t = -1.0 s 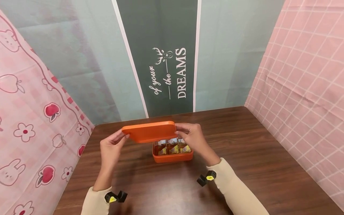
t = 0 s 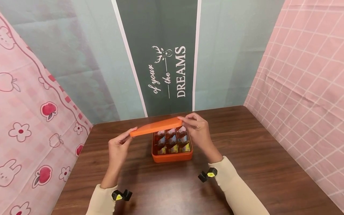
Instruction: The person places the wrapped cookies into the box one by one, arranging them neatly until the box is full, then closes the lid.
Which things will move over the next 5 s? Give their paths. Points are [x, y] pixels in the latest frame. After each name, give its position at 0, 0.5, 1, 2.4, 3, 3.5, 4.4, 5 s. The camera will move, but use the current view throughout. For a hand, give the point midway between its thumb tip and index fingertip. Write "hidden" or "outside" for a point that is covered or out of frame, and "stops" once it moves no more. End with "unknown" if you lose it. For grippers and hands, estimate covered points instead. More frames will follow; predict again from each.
orange square lid: [156, 127] [161, 126] [167, 129] [171, 137] stops
left hand: [137, 132] [142, 134] [147, 136] [157, 145] [155, 145] [156, 147] [157, 149] [152, 136]
right hand: [183, 122] [188, 121] [190, 127] [191, 137] [191, 133] [190, 122] [189, 123] [193, 122]

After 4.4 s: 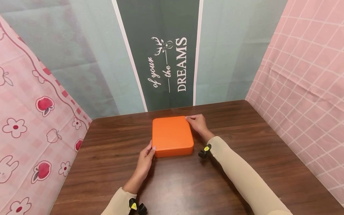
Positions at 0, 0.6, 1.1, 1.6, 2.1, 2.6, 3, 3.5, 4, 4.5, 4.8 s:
orange square lid: [172, 133] [172, 133] [172, 133] [172, 133] [172, 132] [172, 133] [172, 134] [175, 137] [175, 141] stops
orange cookie box base: [173, 148] [173, 148] [173, 148] [173, 148] [173, 148] [173, 147] [174, 147] [177, 152] [177, 156] stops
left hand: [157, 145] [152, 132] [155, 122] [156, 122] [155, 123] [156, 128] [157, 130] [158, 134] [159, 137] stops
right hand: [189, 118] [194, 117] [194, 134] [193, 136] [195, 132] [191, 123] [191, 125] [194, 128] unknown

